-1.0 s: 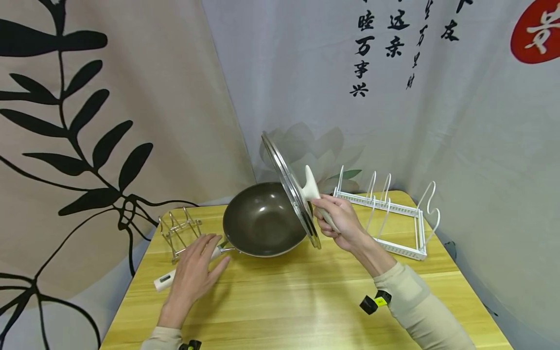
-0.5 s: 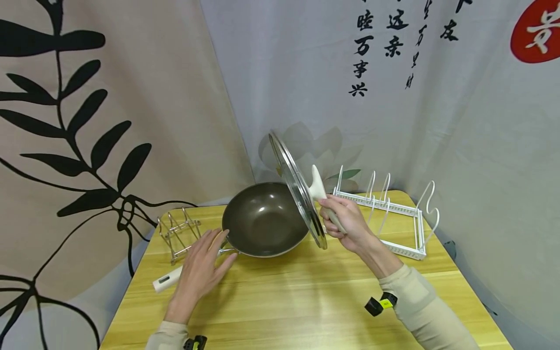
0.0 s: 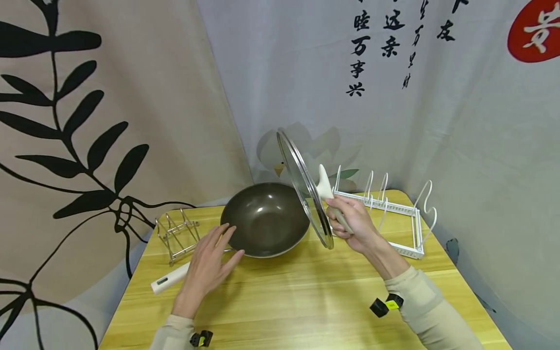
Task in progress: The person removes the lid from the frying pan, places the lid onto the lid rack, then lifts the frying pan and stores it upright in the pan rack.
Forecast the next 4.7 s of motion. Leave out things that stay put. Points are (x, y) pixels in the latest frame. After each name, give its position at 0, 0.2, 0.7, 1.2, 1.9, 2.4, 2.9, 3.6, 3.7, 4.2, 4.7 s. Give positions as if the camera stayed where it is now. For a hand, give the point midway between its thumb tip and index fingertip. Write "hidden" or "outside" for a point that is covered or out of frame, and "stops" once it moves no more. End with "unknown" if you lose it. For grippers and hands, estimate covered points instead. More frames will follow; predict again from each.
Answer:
glass pan lid with white handle: (307, 189) (312, 188) (317, 187) (319, 189) (319, 188) (319, 188) (315, 189) (313, 190) stops
left hand: (233, 239) (236, 238) (238, 237) (225, 231) (193, 215) (177, 207) (168, 205) (155, 212) (154, 212) (150, 219) (151, 226)
right hand: (321, 202) (324, 202) (330, 202) (332, 203) (331, 201) (332, 202) (329, 201) (327, 203) (327, 203) (326, 202) (323, 205)

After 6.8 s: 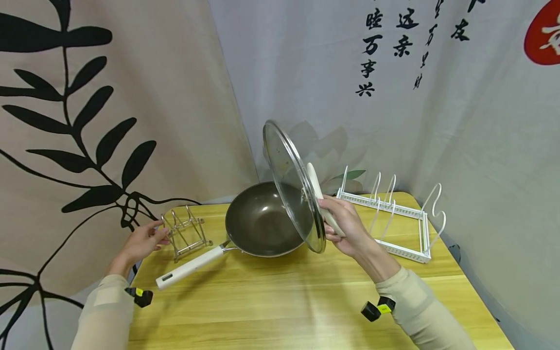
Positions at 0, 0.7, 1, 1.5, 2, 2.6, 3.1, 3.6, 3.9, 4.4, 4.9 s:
glass pan lid with white handle: (295, 187) (286, 182) (282, 181) (274, 181) (266, 182) (255, 187) (247, 187) (239, 188) (236, 189) (229, 189) (218, 190)
right hand: (310, 202) (301, 199) (296, 198) (289, 198) (280, 199) (268, 202) (261, 204) (253, 204) (249, 204) (241, 204) (232, 203)

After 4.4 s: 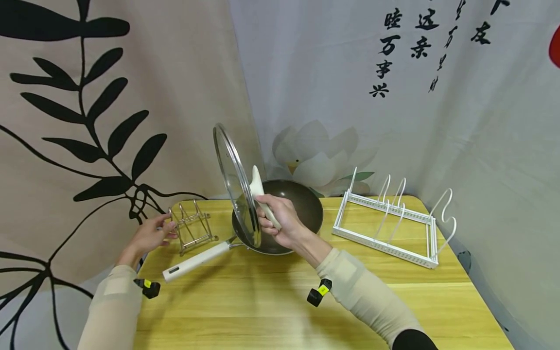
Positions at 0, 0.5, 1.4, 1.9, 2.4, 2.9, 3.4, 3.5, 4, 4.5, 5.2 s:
glass pan lid with white handle: (239, 186) (228, 186) (217, 183) (211, 182) (206, 182) (202, 179) (197, 178) (196, 177) (193, 175) (193, 179) (190, 183)
right hand: (251, 201) (241, 200) (229, 198) (223, 197) (218, 196) (214, 195) (208, 194) (207, 193) (202, 190) (202, 193) (200, 199)

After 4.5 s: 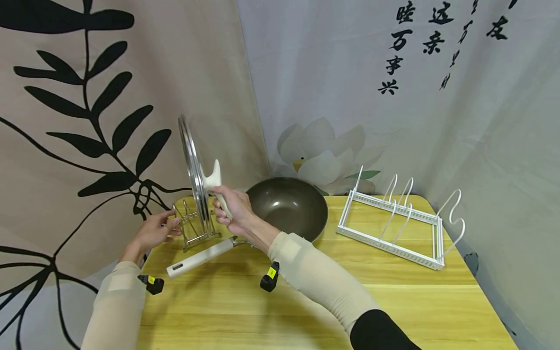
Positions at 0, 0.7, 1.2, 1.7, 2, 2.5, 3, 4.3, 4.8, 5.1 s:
glass pan lid with white handle: (197, 176) (194, 180) (195, 182) (194, 184) (192, 186) (190, 186) (186, 189) (183, 197) stops
right hand: (206, 191) (204, 196) (204, 197) (202, 197) (200, 199) (197, 200) (195, 202) (192, 207) stops

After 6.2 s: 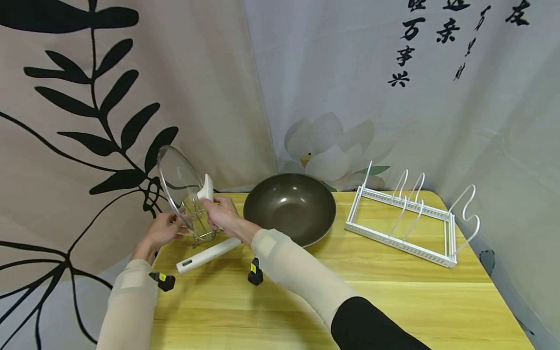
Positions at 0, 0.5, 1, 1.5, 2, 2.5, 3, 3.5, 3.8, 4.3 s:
glass pan lid with white handle: (186, 193) (183, 194) (182, 195) (179, 196) (174, 200) (167, 206) stops
right hand: (196, 202) (194, 201) (193, 201) (191, 202) (186, 204) (182, 209) (181, 210) (181, 211) (184, 210) (194, 208)

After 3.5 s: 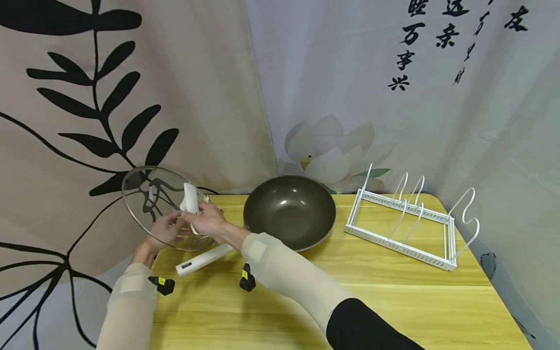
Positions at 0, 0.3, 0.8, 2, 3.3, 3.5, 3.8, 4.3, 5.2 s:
left hand: (181, 214) (182, 213) (182, 214) (183, 213) (176, 234) (173, 235) (172, 239) (168, 251) (172, 254)
right hand: (181, 213) (184, 212) (194, 210) (208, 221) (232, 230) (234, 232) (240, 231) (247, 232) (267, 232)

